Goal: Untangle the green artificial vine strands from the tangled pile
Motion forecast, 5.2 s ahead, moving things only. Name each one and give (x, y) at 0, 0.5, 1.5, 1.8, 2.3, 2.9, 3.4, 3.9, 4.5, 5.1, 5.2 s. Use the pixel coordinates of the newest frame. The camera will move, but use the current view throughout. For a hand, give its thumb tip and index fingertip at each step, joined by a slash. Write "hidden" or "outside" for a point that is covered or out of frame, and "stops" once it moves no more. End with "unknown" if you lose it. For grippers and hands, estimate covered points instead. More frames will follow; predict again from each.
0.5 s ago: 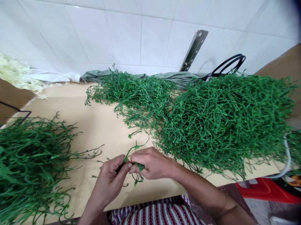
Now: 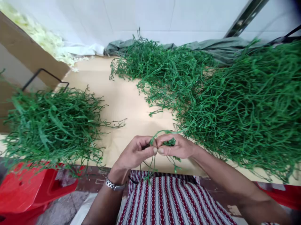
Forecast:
bundle of green vine strands: (170, 143) (159, 144) (155, 150) (167, 139) (160, 134) (168, 134) (173, 132) (175, 131) (174, 136) (170, 146) (173, 148)
long branching green vine sprig: (153, 139) (139, 126) (129, 123) (115, 121) (121, 117) (152, 130) (157, 132) (159, 133) (159, 139) (156, 139) (158, 141)
left hand: (160, 151)/(152, 156) (149, 135)/(152, 135) (142, 129)/(142, 136) (128, 125)/(131, 131) (124, 117)/(132, 118) (151, 126)/(156, 129) (157, 132)/(159, 135) (157, 134)/(158, 134) (163, 137)/(160, 140) (155, 141)/(157, 149) (155, 144)/(155, 153)
right hand: (158, 153)/(164, 156) (151, 132)/(151, 140) (146, 147)/(149, 152) (159, 133)/(158, 137) (149, 135)/(149, 133) (163, 132)/(160, 133) (163, 132)/(163, 132) (164, 133)/(162, 129) (163, 137)/(160, 135) (177, 140)/(168, 144) (179, 143)/(171, 148)

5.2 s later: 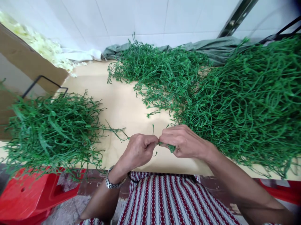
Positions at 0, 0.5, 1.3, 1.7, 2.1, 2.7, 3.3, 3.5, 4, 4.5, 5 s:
bundle of green vine strands: (170, 148) (184, 133) (165, 141) (170, 155) (179, 132) (170, 132) (167, 140) (167, 143) (168, 146) (173, 144) (166, 147)
long branching green vine sprig: (155, 141) (157, 148) (154, 140) (153, 135) (153, 143) (154, 139) (155, 140) (156, 140) (157, 144) (158, 147) (159, 142)
left hand: (153, 144)/(153, 153) (158, 147)/(160, 153) (154, 137)/(156, 143) (150, 149)/(153, 155) (151, 137)/(155, 137) (153, 138)/(149, 136) (154, 136)/(158, 135) (154, 139)/(159, 142) (157, 141)/(154, 152) (159, 143)/(156, 152) (153, 141)/(150, 149)
right hand: (176, 143)/(168, 147) (169, 134)/(167, 138) (162, 139)/(159, 140) (172, 143)/(168, 149) (169, 131)/(169, 135) (161, 132)/(152, 130) (161, 137)/(159, 139) (167, 140)/(163, 141) (169, 143)/(166, 147) (161, 144)/(163, 149) (169, 137)/(164, 142)

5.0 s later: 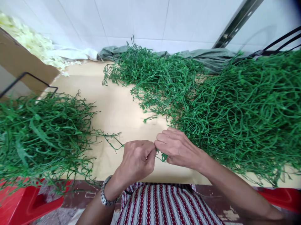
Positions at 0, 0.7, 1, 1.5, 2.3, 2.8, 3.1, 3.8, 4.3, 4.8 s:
bundle of green vine strands: (164, 156) (167, 156) (169, 153) (177, 135) (160, 152) (165, 149) (162, 157) (165, 156) (179, 147) (185, 142)
long branching green vine sprig: (156, 151) (152, 159) (152, 155) (150, 146) (150, 144) (151, 148) (149, 150) (150, 158) (148, 154) (148, 157)
left hand: (150, 149)/(147, 159) (154, 156)/(151, 160) (153, 155)/(156, 160) (151, 142)/(152, 145) (149, 144)/(152, 151) (155, 152)/(150, 152) (147, 150)/(150, 156) (151, 159)/(148, 168) (148, 153)/(145, 157) (146, 154)/(148, 161)
right hand: (167, 146)/(162, 152) (155, 153)/(154, 158) (155, 148)/(156, 154) (166, 131)/(162, 132) (155, 149)/(155, 152) (155, 152)/(154, 153) (163, 152)/(158, 156) (155, 163)/(163, 165) (167, 145)/(166, 149) (175, 134)/(174, 138)

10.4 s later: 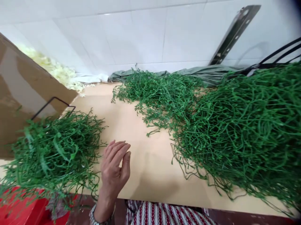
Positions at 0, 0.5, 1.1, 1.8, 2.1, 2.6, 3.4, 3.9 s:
small tangle of green vines: (158, 122) (158, 122) (158, 122) (149, 142) (145, 146) (141, 151) (142, 160) (136, 142)
left hand: (128, 154)/(133, 148) (144, 149)/(148, 146) (140, 150)/(145, 147) (131, 138)/(134, 143) (124, 143)/(125, 147) (111, 156)/(112, 154) (126, 162)/(126, 166) (122, 143)/(120, 145)

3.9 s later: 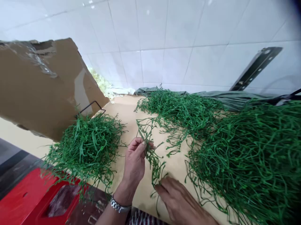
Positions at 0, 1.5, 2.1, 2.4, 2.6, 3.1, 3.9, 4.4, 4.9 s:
small tangle of green vines: (150, 150) (169, 177) (169, 184) (167, 188) (132, 171) (159, 188) (161, 189) (161, 212) (158, 187)
small bundle of green vine strands: hidden hidden hidden hidden hidden (187, 172) (173, 179) (181, 192) (198, 165)
left hand: (147, 143)/(144, 145) (170, 168)/(173, 173) (175, 176)/(177, 182) (171, 179)/(172, 188) (164, 185)/(167, 195) (168, 175)/(172, 179) (164, 176)/(164, 185) (174, 195)/(160, 204) (164, 170)/(161, 178)
right hand: (167, 196)/(155, 191) (182, 173)/(183, 169) (178, 179)/(176, 175) (177, 180)/(171, 176) (184, 185)/(180, 189) (180, 175)/(174, 163) (173, 178)/(173, 185) (174, 202)/(178, 210) (188, 163)/(186, 167)

